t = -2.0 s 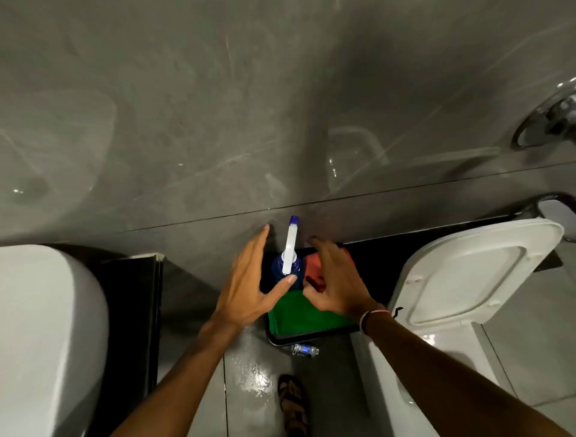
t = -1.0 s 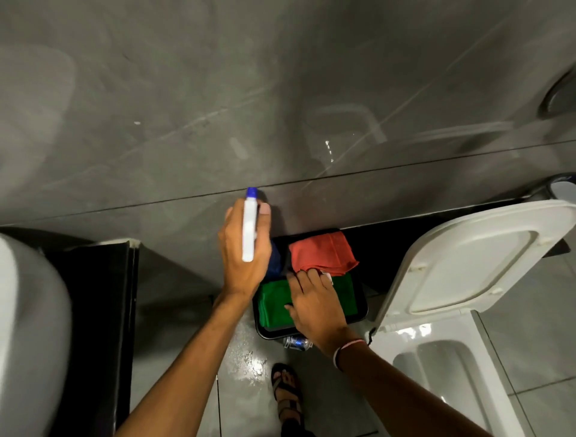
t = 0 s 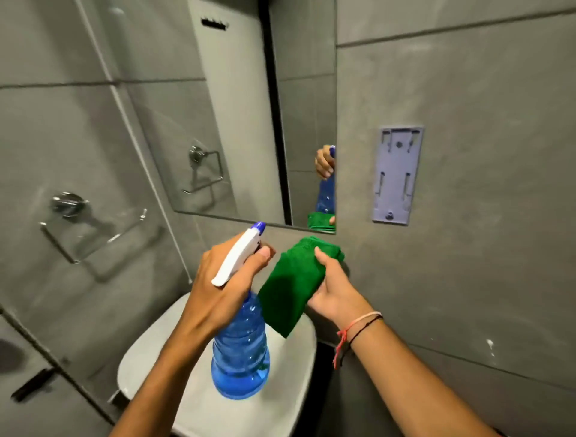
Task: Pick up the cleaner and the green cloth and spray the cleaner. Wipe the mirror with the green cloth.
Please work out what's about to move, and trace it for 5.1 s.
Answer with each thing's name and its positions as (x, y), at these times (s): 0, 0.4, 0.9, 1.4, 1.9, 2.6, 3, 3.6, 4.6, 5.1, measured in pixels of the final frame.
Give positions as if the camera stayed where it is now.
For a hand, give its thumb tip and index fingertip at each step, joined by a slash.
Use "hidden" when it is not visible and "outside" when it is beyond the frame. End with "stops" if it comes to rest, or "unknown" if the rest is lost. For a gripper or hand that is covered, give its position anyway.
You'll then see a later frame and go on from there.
blue spray bottle: (240, 329) (176, 324) (210, 312) (218, 322) (210, 344) (196, 409) (229, 431) (391, 402) (436, 408) (436, 408)
green cloth: (295, 282) (245, 242) (251, 222) (262, 232) (262, 249) (254, 271) (268, 282) (451, 342) outside (383, 297)
left hand: (265, 247)/(267, 259) (217, 224)/(208, 255) (240, 215)/(237, 243) (252, 228)/(248, 258) (244, 249)/(239, 279) (229, 310)/(220, 340) (266, 328)/(255, 356) (404, 338)/(403, 343) (435, 411)/(429, 367) unknown
right hand: (311, 250)/(292, 255) (261, 211)/(230, 219) (258, 195)/(231, 209) (272, 198)/(243, 211) (275, 206)/(247, 217) (273, 226)/(245, 236) (287, 237)/(259, 247) (471, 299)/(437, 302) (554, 434)/(525, 424) (387, 244)/(378, 245)

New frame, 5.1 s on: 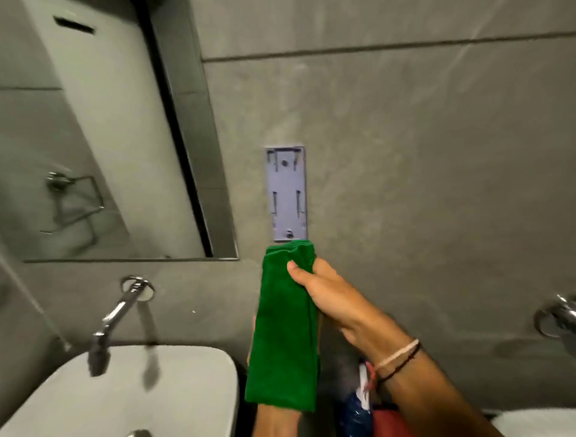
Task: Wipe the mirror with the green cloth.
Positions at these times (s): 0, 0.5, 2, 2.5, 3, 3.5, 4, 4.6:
green cloth: (284, 326) (59, 187) outside (50, 131) (71, 252) (174, 164) outside (216, 180)
right hand: (285, 265)/(278, 267) (184, 131)/(225, 78) outside (211, 82)/outside (216, 97)/(226, 14) (222, 87)/(228, 14) (219, 95)/(227, 16) (220, 136)/(216, 165)

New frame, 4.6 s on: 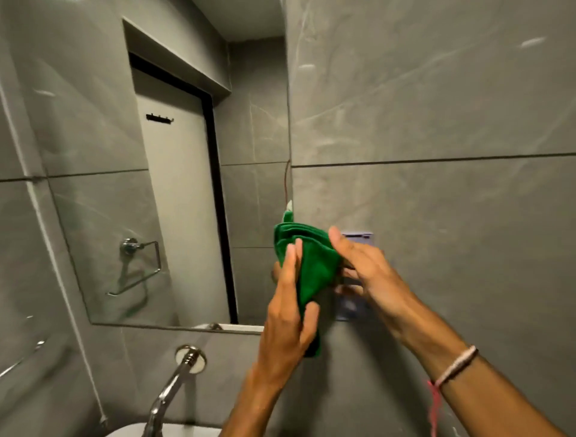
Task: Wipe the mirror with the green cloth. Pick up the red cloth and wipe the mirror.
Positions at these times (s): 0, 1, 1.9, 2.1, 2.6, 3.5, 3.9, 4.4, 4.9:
green cloth: (308, 270) outside outside outside outside hidden hidden hidden hidden
red cloth: hidden outside outside outside outside (356, 350) (327, 349) (286, 312) (213, 290)
left hand: (310, 300)/(294, 244) outside outside outside outside (315, 333)/(315, 327) (283, 332)/(284, 330) (294, 238)/(294, 227) (254, 228)/(228, 213)
right hand: (323, 237)/(308, 256) outside outside outside outside (435, 319)/(365, 332) (374, 344)/(337, 331) (307, 272)/(295, 247) (257, 227)/(247, 228)

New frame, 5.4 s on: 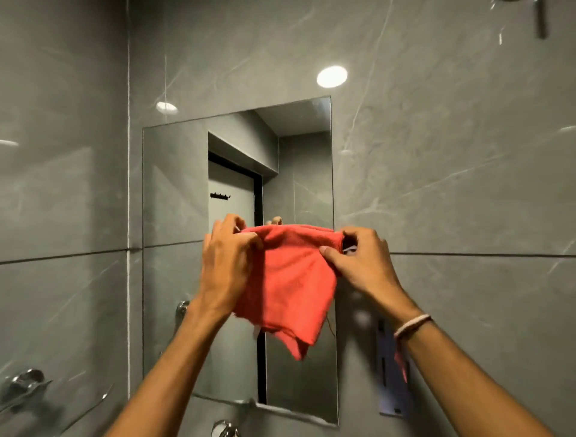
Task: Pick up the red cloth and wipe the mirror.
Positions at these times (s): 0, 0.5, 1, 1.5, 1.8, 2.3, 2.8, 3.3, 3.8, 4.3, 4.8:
red cloth: (288, 281) (291, 244) (172, 171) (234, 220) (295, 198) (290, 123) (163, 222) (281, 221) (294, 120) (298, 119) (201, 136)
left hand: (250, 251)/(260, 253) (323, 254)/(316, 237) (187, 179)/(167, 158) (268, 225)/(249, 198) (323, 213)/(321, 187) (319, 128)/(316, 99) (177, 216)/(164, 199) (313, 232)/(306, 204) (322, 127)/(317, 99) (327, 125)/(320, 94) (225, 123)/(205, 107)
right hand: (322, 247)/(329, 248) (346, 212)/(364, 190) (316, 208)/(338, 161) (312, 211)/(338, 161) (316, 207)/(345, 159) (319, 201)/(347, 156) (303, 224)/(325, 179) (319, 223)/(343, 175) (336, 159)/(367, 108) (326, 173)/(355, 121) (321, 181)/(349, 125)

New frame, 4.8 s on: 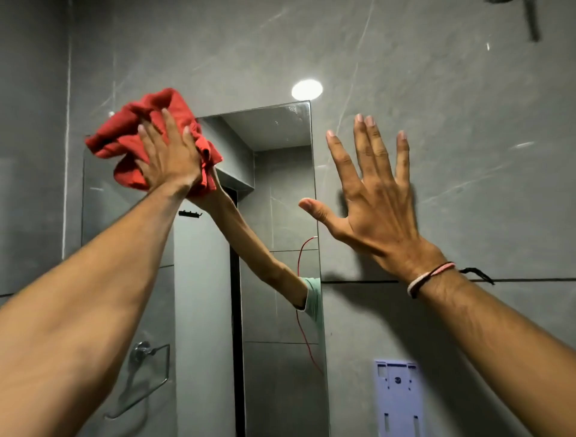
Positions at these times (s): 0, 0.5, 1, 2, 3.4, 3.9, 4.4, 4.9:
red cloth: (155, 144) (100, 291) (254, 311) (230, 425) (420, 428) outside outside outside
left hand: (186, 130)/(161, 111) (130, 279)/(100, 265) (289, 342)/(283, 307) outside/(263, 422) (357, 430)/(377, 311) (392, 399)/(337, 351) outside outside
right hand: (304, 197)/(334, 130) (291, 274)/(314, 208) (300, 314)/(321, 246) (303, 329)/(332, 262) (493, 278)/(362, 328) (460, 390)/(426, 385) outside outside

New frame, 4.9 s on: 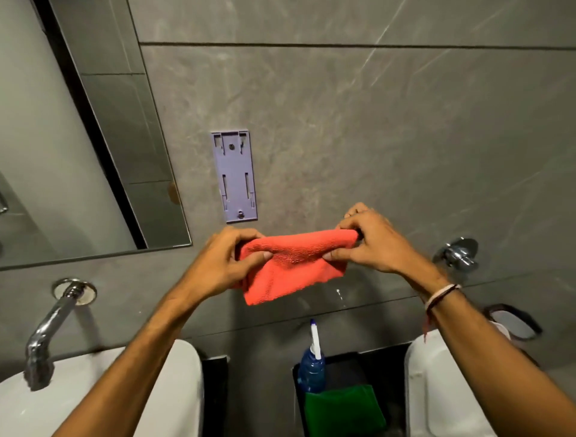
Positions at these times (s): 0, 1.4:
red cloth: (295, 263) (356, 361)
left hand: (269, 253)/(269, 253) (320, 322)/(309, 287)
right hand: (325, 256)/(334, 240) (361, 358)/(361, 346)

